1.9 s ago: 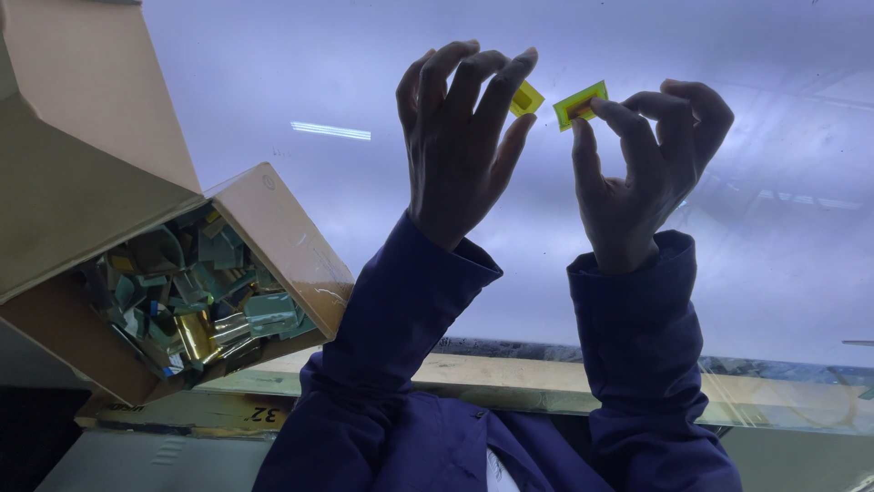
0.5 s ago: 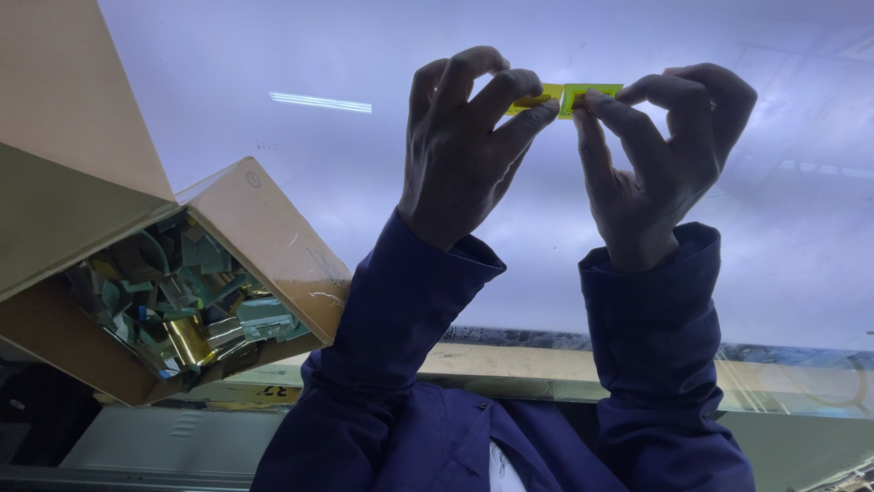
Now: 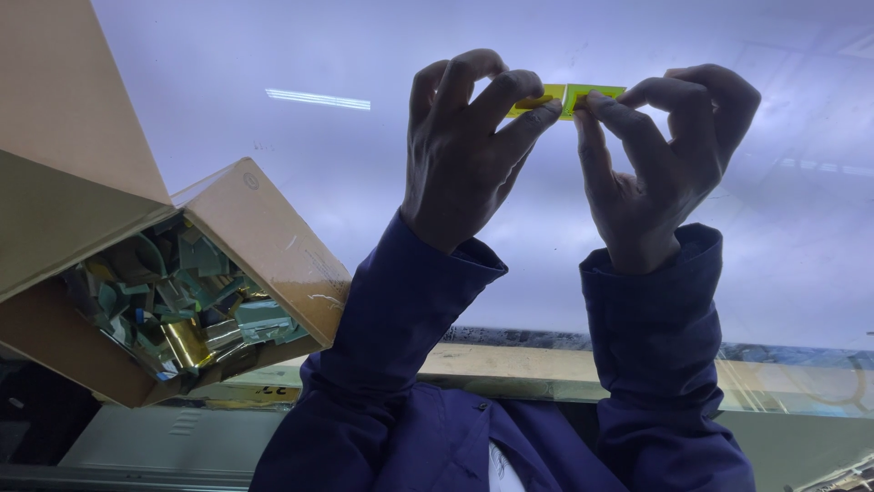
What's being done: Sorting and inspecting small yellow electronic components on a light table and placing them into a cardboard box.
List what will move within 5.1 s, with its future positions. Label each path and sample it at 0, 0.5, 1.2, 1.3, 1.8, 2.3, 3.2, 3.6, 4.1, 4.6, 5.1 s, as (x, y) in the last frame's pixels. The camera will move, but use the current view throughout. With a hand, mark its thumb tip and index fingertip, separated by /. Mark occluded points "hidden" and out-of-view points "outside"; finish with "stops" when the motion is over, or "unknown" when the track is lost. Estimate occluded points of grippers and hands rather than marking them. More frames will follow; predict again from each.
yellow film component with brown centre: (539, 98) (540, 99) (539, 99) (539, 99) (539, 99) (542, 98) (543, 112) (543, 114) stops
yellow-green film component with brown centre: (593, 101) (594, 103) (593, 102) (594, 102) (594, 102) (594, 103) (598, 133) (603, 125) stops
left hand: (551, 96)/(549, 100) (551, 98)/(551, 99) (550, 99)/(553, 98) (550, 99)/(552, 98) (550, 97)/(553, 100) (546, 100)/(550, 100) (553, 123)/(549, 122) (549, 125)/(551, 124) (552, 127)/(547, 129) (553, 129)/(551, 129) (552, 125)/(554, 131)
right hand: (586, 92)/(591, 113) (587, 93)/(593, 110) (587, 94)/(590, 111) (587, 92)/(589, 112) (588, 93)/(592, 114) (591, 91)/(594, 116) (588, 135)/(597, 131) (595, 128)/(602, 122) (607, 114)/(608, 122) (599, 121)/(607, 123) (599, 128)/(610, 123)

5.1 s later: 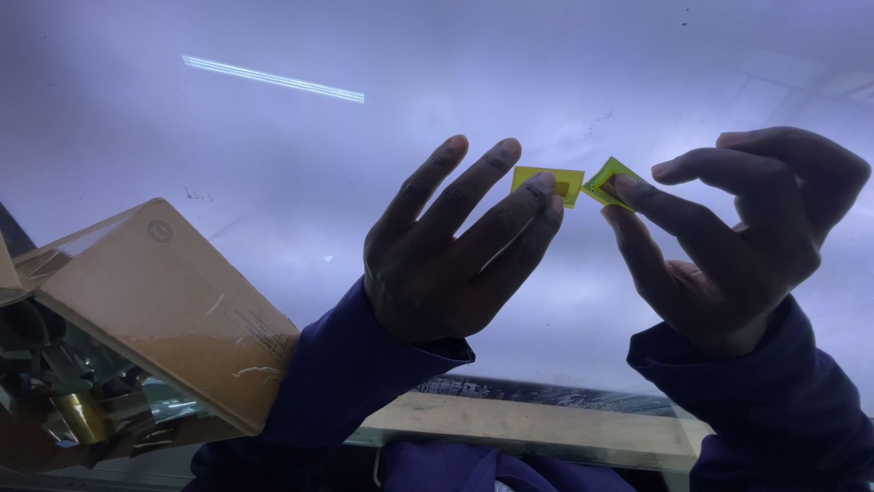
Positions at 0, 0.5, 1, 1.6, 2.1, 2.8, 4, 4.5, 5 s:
yellow film component with brown centre: (548, 186) (553, 194) (564, 200) (595, 245) (623, 220) (615, 210) (617, 218) (614, 201) (610, 203)
yellow-green film component with brown centre: (615, 184) (617, 185) (617, 191) (612, 208) (612, 205) (612, 205) (618, 205) (615, 198) (614, 196)
left hand: (552, 194)/(554, 202) (525, 167)/(544, 163) (539, 179)/(544, 196) (579, 240)/(583, 210) (561, 209)/(561, 232) (553, 246)/(595, 233) (506, 193)/(594, 158) (501, 190)/(583, 153) (517, 178)/(592, 155)
right hand: (612, 195)/(625, 189) (621, 184)/(629, 177) (618, 196)/(621, 183) (612, 238)/(623, 245) (644, 220)/(644, 217) (632, 209)/(648, 211) (642, 217)/(647, 223) (635, 201)/(655, 212) (628, 201)/(651, 215)

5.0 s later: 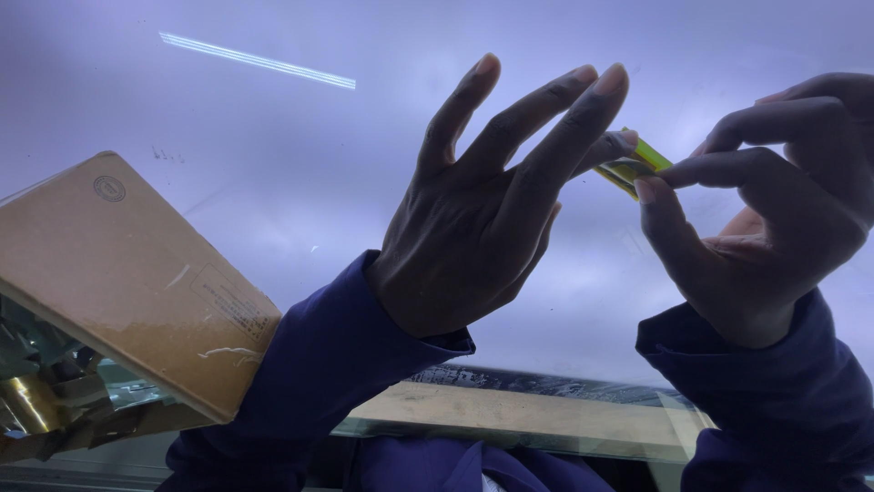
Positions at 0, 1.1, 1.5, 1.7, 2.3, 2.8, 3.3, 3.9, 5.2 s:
yellow film component with brown centre: (628, 171) (613, 189) (606, 186) (605, 187) stops
yellow-green film component with brown centre: (636, 159) (604, 181) stops
left hand: (526, 140)/(616, 108) (536, 151)/(585, 102) (535, 166)/(576, 97) (538, 169)/(573, 95) (538, 170)/(573, 98) (538, 170)/(571, 97) (537, 173)/(571, 97) (540, 143)/(590, 95) (552, 140)/(587, 93)
right hand: (649, 167)/(675, 184) (645, 183)/(644, 182) (631, 179)/(648, 182) (623, 179)/(648, 184) (617, 181)/(642, 186) (618, 179)/(644, 186) (618, 177)/(644, 188) (620, 181)/(649, 189) (622, 189)/(645, 190)

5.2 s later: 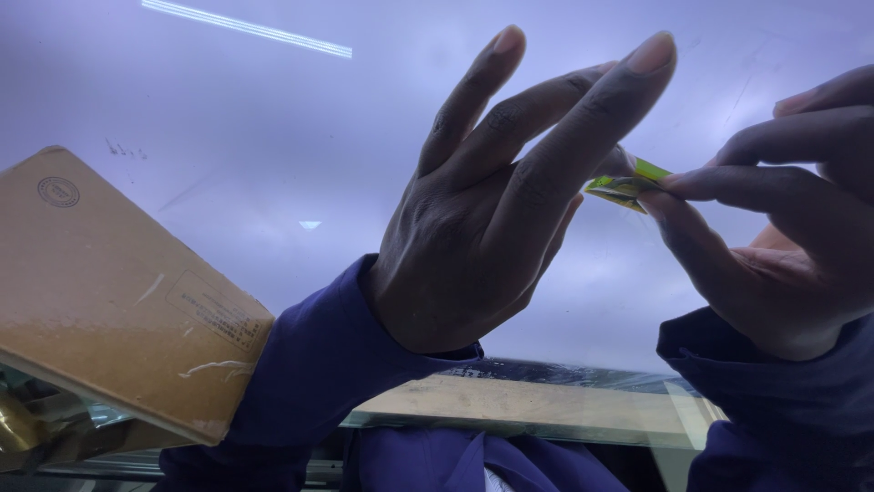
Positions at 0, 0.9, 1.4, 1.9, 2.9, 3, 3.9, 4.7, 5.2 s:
left hand: (576, 130)/(629, 76) (575, 130)/(628, 80) (566, 129)/(628, 80) (578, 132)/(627, 79) (558, 138)/(630, 71) (573, 136)/(632, 72) (546, 136)/(629, 80) (557, 133)/(629, 81) (552, 132)/(628, 79)

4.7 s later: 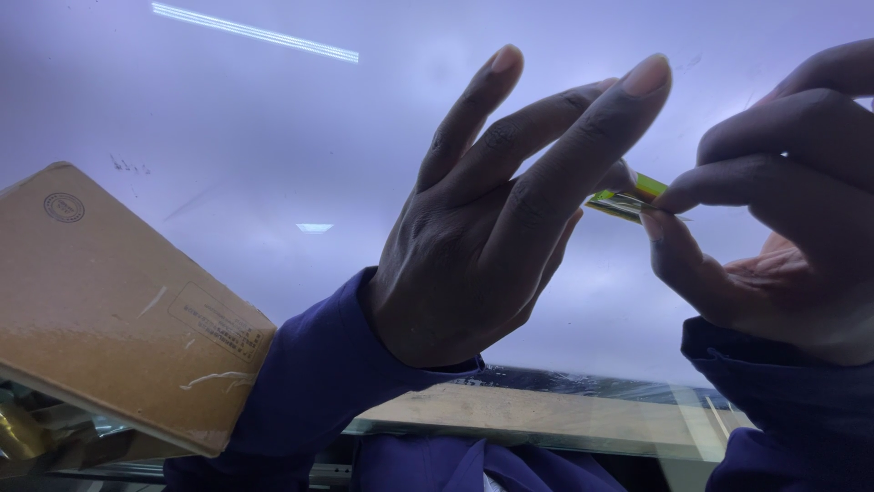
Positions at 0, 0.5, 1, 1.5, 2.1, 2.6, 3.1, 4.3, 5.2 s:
yellow film component with brown centre: (627, 204) (628, 203) (627, 204) (628, 203) (628, 205) (628, 205) (628, 206) (638, 205) (643, 235)
left hand: (557, 143)/(628, 95) (553, 143)/(626, 93) (561, 142)/(627, 94) (559, 142)/(627, 94) (559, 144)/(625, 97) (555, 146)/(623, 100) (548, 144)/(627, 98) (557, 145)/(625, 97) (578, 155)/(624, 105)
right hand: (649, 197)/(673, 200) (646, 194)/(674, 201) (651, 201)/(676, 199) (647, 191)/(672, 201) (649, 197)/(675, 202) (649, 193)/(674, 203) (649, 196)/(677, 202) (655, 200)/(677, 200) (681, 217)/(686, 210)

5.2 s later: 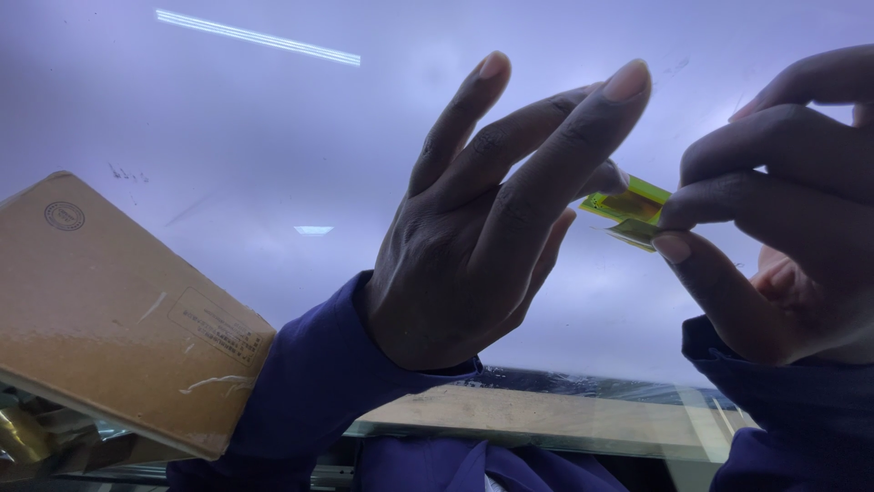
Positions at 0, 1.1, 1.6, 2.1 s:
yellow film component with brown centre: (635, 234) hidden hidden (683, 233)
left hand: (570, 155)/(608, 106) (538, 172)/(599, 107) (543, 174)/(594, 114) (548, 177)/(593, 120)

